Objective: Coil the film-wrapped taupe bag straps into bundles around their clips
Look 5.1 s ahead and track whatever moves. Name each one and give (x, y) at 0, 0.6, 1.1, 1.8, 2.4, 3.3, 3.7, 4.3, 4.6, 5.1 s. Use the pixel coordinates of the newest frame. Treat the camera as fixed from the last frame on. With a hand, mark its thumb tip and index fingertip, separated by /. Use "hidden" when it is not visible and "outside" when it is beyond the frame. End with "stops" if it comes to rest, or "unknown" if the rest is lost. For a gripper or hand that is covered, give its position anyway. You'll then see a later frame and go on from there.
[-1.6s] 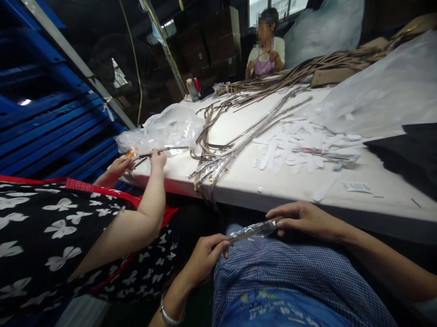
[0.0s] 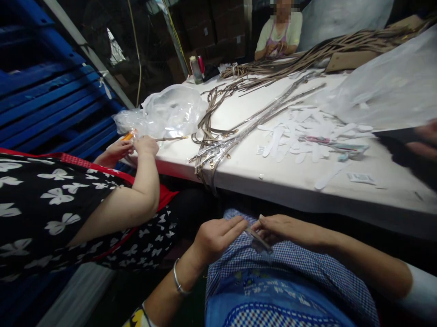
film-wrapped taupe strap: (257, 238) (249, 246) (258, 188) (244, 215) (227, 227) (244, 206) (240, 215) (246, 237) (253, 198) (249, 215)
left hand: (239, 235)/(250, 223) (231, 241)/(242, 230) (242, 226)/(246, 227) (232, 249)/(240, 261) (197, 217)/(204, 229) (236, 220)/(246, 222) (234, 232)/(244, 243) (242, 239)/(246, 223) (244, 226)/(254, 229) (235, 231)/(247, 248)
right hand: (257, 218)/(247, 237) (254, 243)/(248, 263) (267, 192)/(254, 179) (250, 183)/(242, 174) (249, 241)/(247, 239) (252, 210)/(235, 201) (249, 219)/(235, 206) (247, 234)/(247, 248) (261, 208)/(244, 189) (253, 230)/(242, 216)

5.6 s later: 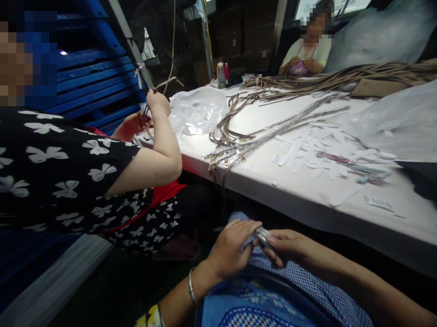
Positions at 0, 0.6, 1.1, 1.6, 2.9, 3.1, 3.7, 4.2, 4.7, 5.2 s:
film-wrapped taupe strap: (262, 236) (276, 200) (269, 233) (290, 243) (292, 202) (293, 230) (276, 246) (331, 188) (293, 209) (296, 204)
left hand: (255, 240)/(261, 224) (265, 231)/(271, 247) (247, 221)/(250, 211) (259, 221)/(270, 214) (259, 210)/(264, 219) (243, 199)/(246, 208) (241, 181)/(247, 184) (289, 222)/(294, 232) (291, 215)/(290, 236) (286, 217)/(292, 204)
right hand: (267, 236)/(271, 258) (277, 211)/(267, 200) (270, 238)/(278, 253) (301, 249)/(294, 271) (307, 213)/(288, 203) (319, 249)/(297, 246) (293, 263)/(280, 279) (336, 195)/(325, 179) (290, 232)/(281, 209) (295, 211)/(287, 195)

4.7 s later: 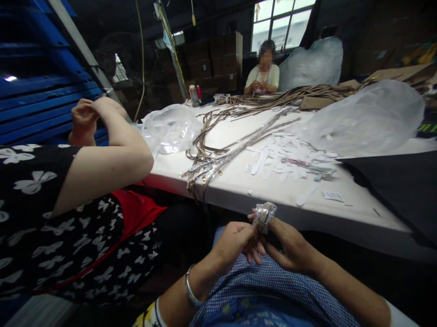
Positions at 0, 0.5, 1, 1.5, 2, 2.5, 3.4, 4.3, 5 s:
film-wrapped taupe strap: (264, 216) (266, 211) (262, 208) (259, 205) (248, 188) (245, 187) (259, 187) (267, 187) (280, 182)
white tie strip: (307, 193) (307, 193) (307, 193) (307, 193) (307, 193) (313, 200) (324, 214) (288, 200) (284, 208)
left hand: (261, 223)/(264, 244) (260, 225)/(263, 212) (259, 221)/(262, 215) (264, 217)/(263, 212) (251, 197)/(247, 192) (244, 198)/(244, 189) (261, 196)/(261, 192) (269, 194)/(267, 195) (272, 190)/(274, 183)
right hand: (266, 240)/(254, 218) (265, 218)/(258, 203) (259, 221)/(253, 203) (262, 214)/(257, 205) (302, 186)/(315, 187) (321, 190)/(317, 188) (315, 192)/(306, 196) (300, 206)/(290, 203) (276, 187)/(269, 183)

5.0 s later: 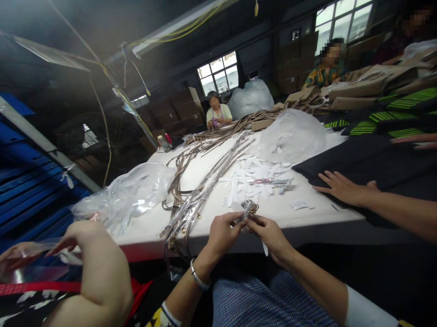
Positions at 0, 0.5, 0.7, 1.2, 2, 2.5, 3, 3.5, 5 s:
white tie strip: (262, 238) (257, 230) (259, 232) (257, 226) (251, 218) (251, 218) (250, 217) (250, 216) (250, 213)
left hand: (245, 222)/(246, 213) (247, 222)/(236, 198) (249, 221)/(247, 211) (250, 223)/(250, 218) (249, 224)/(250, 214) (247, 224)/(248, 214) (247, 224)/(246, 217) (248, 224)/(249, 213) (248, 223)/(247, 211)
right hand: (245, 219)/(241, 215) (247, 215)/(243, 212) (248, 216)/(244, 215) (258, 229)/(261, 222) (254, 217)/(252, 221) (254, 218)/(256, 225) (254, 218)/(257, 224) (251, 216)/(253, 224) (250, 212)/(251, 218)

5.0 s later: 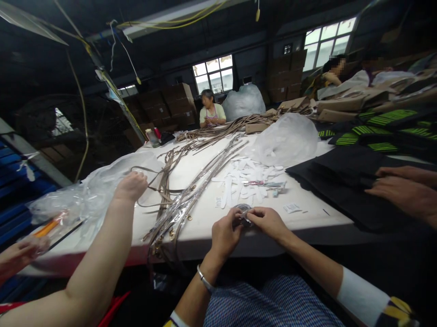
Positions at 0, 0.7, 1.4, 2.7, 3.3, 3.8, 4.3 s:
white tie strip: (246, 216) (245, 214) (241, 208) (249, 210) hidden hidden hidden
left hand: (243, 226)/(243, 214) (242, 227)/(244, 215) (241, 224)/(242, 220) (239, 225)/(241, 214) (238, 214)/(241, 204) (161, 219)/(161, 215) (185, 221)/(183, 225)
right hand: (246, 215)/(246, 221) (250, 213)/(244, 209) (239, 203)/(238, 205) (249, 216)/(243, 206) unknown

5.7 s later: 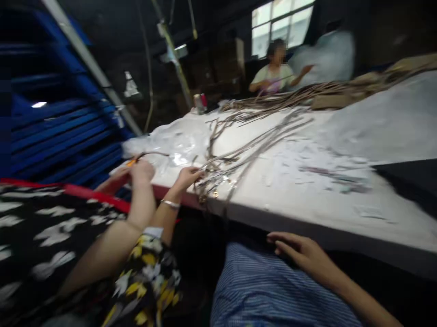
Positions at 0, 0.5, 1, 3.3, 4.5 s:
film-wrapped taupe strap: (239, 179) (239, 179) (239, 179) (223, 218) (222, 220)
left hand: (206, 168)/(206, 169) (228, 172)/(229, 172) (218, 174)/(218, 174) (218, 283)/(222, 291) (215, 285)/(222, 294)
right hand: (272, 243)/(263, 238) (230, 215)/(230, 197) (237, 211)/(232, 207) (233, 285)/(241, 305) (226, 283)/(232, 305)

